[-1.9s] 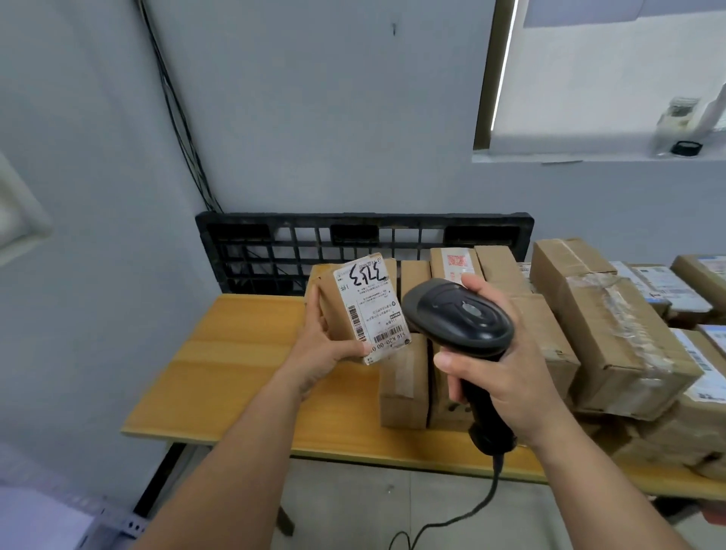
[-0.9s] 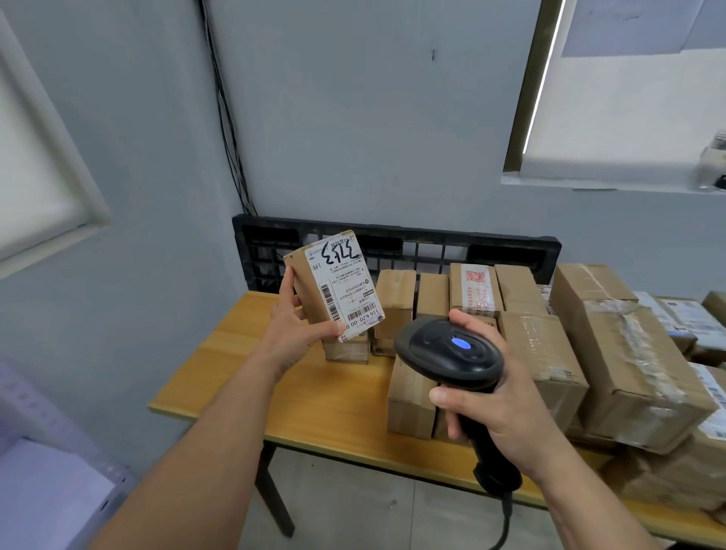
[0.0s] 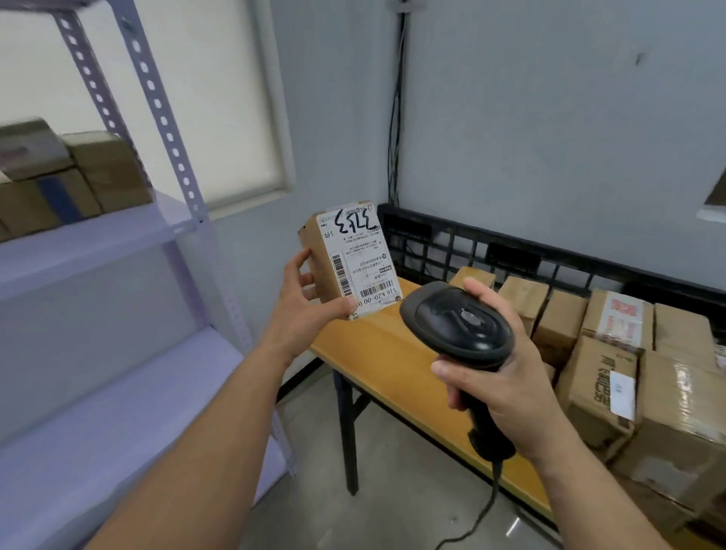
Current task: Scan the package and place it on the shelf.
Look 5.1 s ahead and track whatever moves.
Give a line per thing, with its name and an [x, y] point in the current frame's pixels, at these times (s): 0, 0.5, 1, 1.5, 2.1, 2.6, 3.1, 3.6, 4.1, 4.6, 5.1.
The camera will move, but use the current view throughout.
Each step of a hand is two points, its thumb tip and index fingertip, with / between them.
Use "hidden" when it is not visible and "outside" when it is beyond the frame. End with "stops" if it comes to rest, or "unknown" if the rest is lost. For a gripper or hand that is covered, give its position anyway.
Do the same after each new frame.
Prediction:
black handheld barcode scanner: [466, 353] [206, 313] outside outside outside outside [185, 340] [462, 394] [593, 395] [553, 305] [526, 300]
small cardboard box with label marked 3713: [351, 260] [46, 220] outside outside outside outside outside hidden hidden hidden hidden
yellow-taped cardboard box with scribbled label: [472, 279] [472, 279] [472, 279] [472, 279] [472, 279] [472, 279] [472, 279] [472, 279] [472, 279] [474, 287] [467, 302]
left hand: [361, 305]/[315, 249] [112, 269]/[54, 220] outside outside outside outside [142, 320]/[123, 294] [408, 371]/[385, 334] [513, 349]/[492, 312] [495, 283]/[476, 260] [478, 298]/[463, 272]
right hand: [433, 372]/[459, 283] [185, 341]/[185, 248] outside outside outside outside [163, 367]/[169, 282] [423, 410]/[458, 325] [551, 402]/[598, 333] [519, 310]/[564, 266] [499, 306]/[539, 262]

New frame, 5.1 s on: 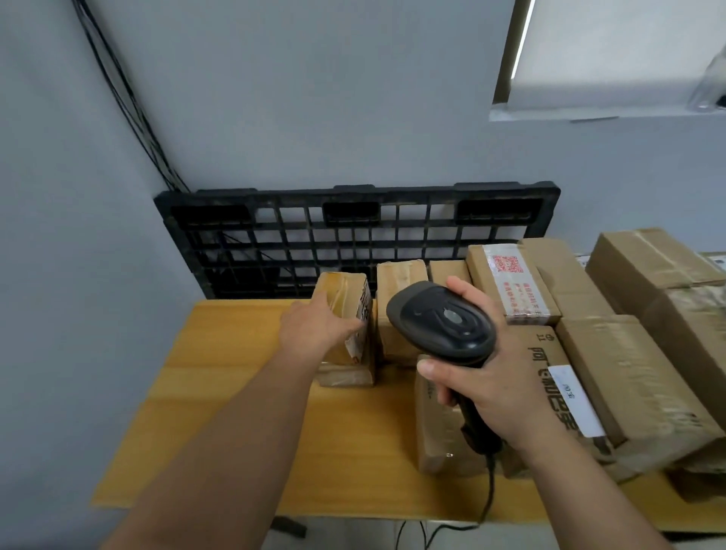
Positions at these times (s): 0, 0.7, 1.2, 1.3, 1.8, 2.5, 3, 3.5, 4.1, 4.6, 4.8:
black handheld barcode scanner: [451, 349] [512, 482] outside outside outside outside outside outside outside outside outside
yellow-taped cardboard box with scribbled label: [343, 314] [294, 338] [198, 361] [180, 364] [96, 384] [55, 406] [32, 410] [13, 444] [112, 440] [39, 477] [46, 476]
left hand: [360, 319]/[322, 285] [316, 399]/[240, 336] [211, 443]/[104, 375] [188, 449]/[73, 381] [93, 482]/outside [50, 507]/outside [21, 518]/outside outside outside/[11, 517] outside outside
right hand: [418, 369]/[444, 281] [476, 537]/[474, 375] outside/[387, 432] outside/[362, 443] outside/[282, 474] outside/[255, 528] outside/[240, 513] outside/[175, 547] outside outside outside

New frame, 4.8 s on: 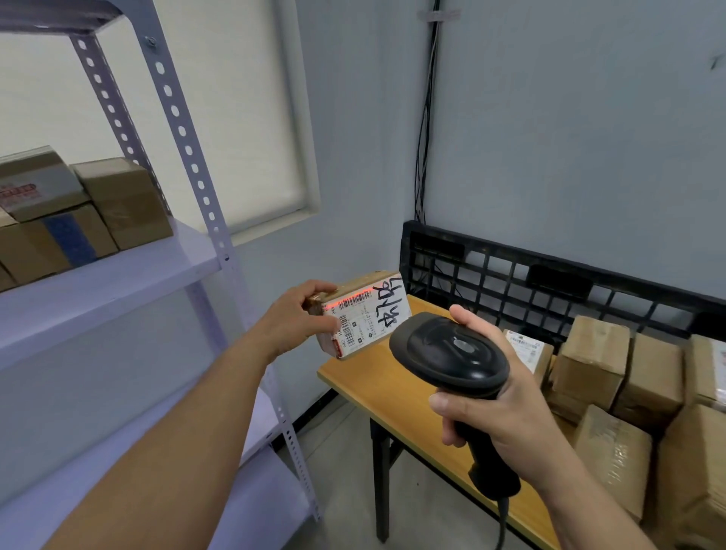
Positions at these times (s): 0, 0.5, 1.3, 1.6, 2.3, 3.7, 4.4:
black handheld barcode scanner: [459, 381] [448, 369] [214, 327] [168, 307] [146, 294] [552, 377] [618, 350]
yellow-taped cardboard box with scribbled label: [361, 313] [343, 286] outside outside outside hidden hidden
left hand: [337, 322]/[338, 290] [322, 301]/[312, 264] outside outside outside [457, 368]/[431, 342] [501, 351]/[487, 356]
right hand: [427, 411]/[446, 308] [413, 396]/[435, 295] [196, 365]/[180, 271] [155, 344]/[134, 255] [137, 327]/[118, 245] [522, 397]/[544, 318] [583, 357]/[627, 304]

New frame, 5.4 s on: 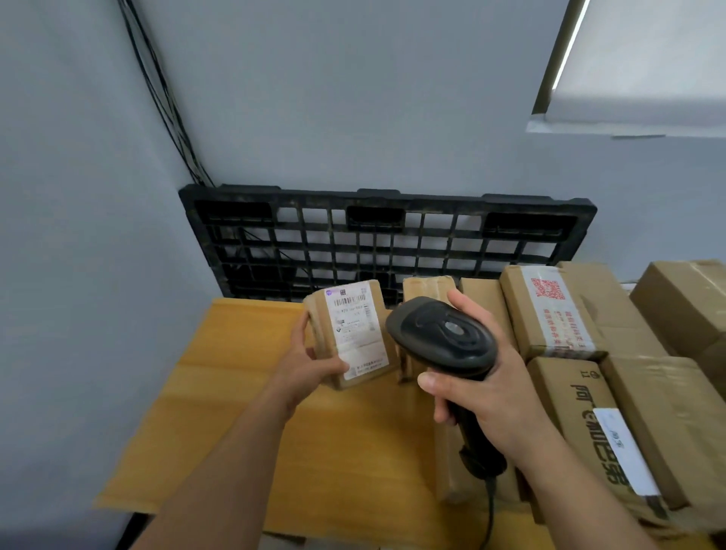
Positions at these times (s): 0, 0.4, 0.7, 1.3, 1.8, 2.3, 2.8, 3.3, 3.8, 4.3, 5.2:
black handheld barcode scanner: [451, 364] [475, 393] [497, 451] outside hidden hidden hidden hidden hidden hidden outside
flat cardboard box with purple-logo label: [352, 332] [330, 315] [317, 342] [111, 488] hidden hidden hidden hidden hidden hidden hidden
left hand: [346, 370]/[310, 312] [329, 358]/[277, 286] [317, 385]/[255, 308] [154, 520]/outside unknown
right hand: [417, 384]/[444, 287] [433, 429]/[452, 294] [455, 518]/[459, 329] outside/[365, 473] unknown

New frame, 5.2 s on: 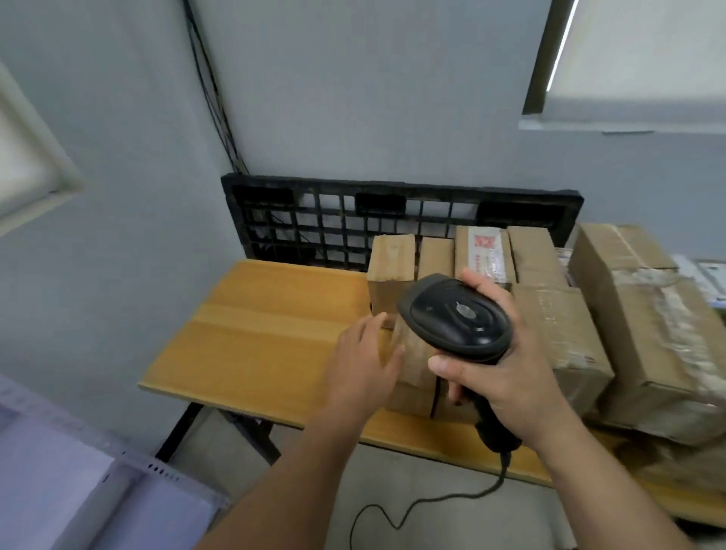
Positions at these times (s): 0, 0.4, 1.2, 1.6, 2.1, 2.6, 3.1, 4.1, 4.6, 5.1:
black handheld barcode scanner: [465, 344] [504, 338] [458, 340] [453, 341] [463, 366] [337, 434] outside hidden hidden hidden
cardboard box with label marked 5082: [411, 370] [409, 351] [365, 326] [350, 295] [333, 310] [195, 369] outside hidden hidden hidden
left hand: [404, 339]/[384, 310] [428, 354]/[405, 343] [366, 368]/[333, 293] [348, 341]/[307, 265] [336, 357]/[282, 279] [223, 421]/[129, 355] outside unknown
right hand: [424, 373]/[453, 273] [470, 358]/[505, 270] [424, 358]/[457, 269] [416, 361]/[444, 267] [428, 395]/[445, 282] [300, 494]/[306, 338] outside unknown

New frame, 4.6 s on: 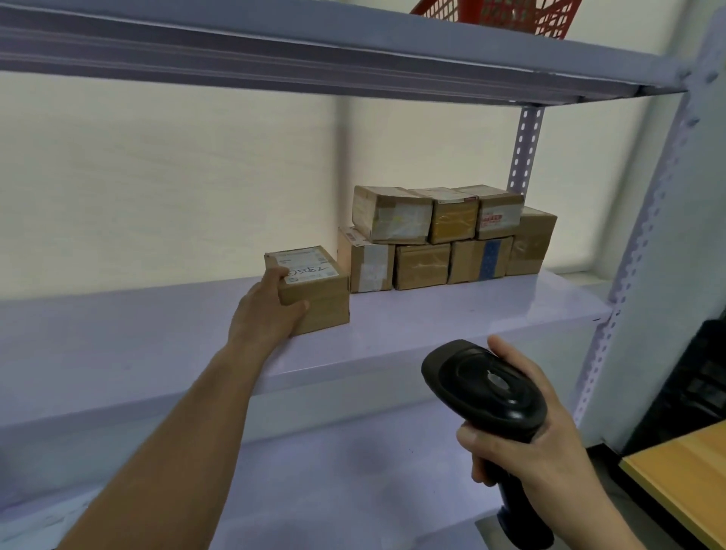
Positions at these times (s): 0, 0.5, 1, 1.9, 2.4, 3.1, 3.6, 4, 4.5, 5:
black handheld barcode scanner: [495, 418] [506, 396] [621, 440] outside hidden hidden hidden hidden hidden outside
cardboard box with label marked 5082: [307, 289] [320, 264] [338, 261] hidden hidden hidden hidden hidden hidden hidden
left hand: [303, 300]/[286, 268] [311, 273]/[299, 249] [368, 274]/[332, 234] outside outside outside outside outside outside outside
right hand: [455, 453]/[477, 346] [472, 437]/[494, 340] [573, 467]/[607, 364] outside outside unknown

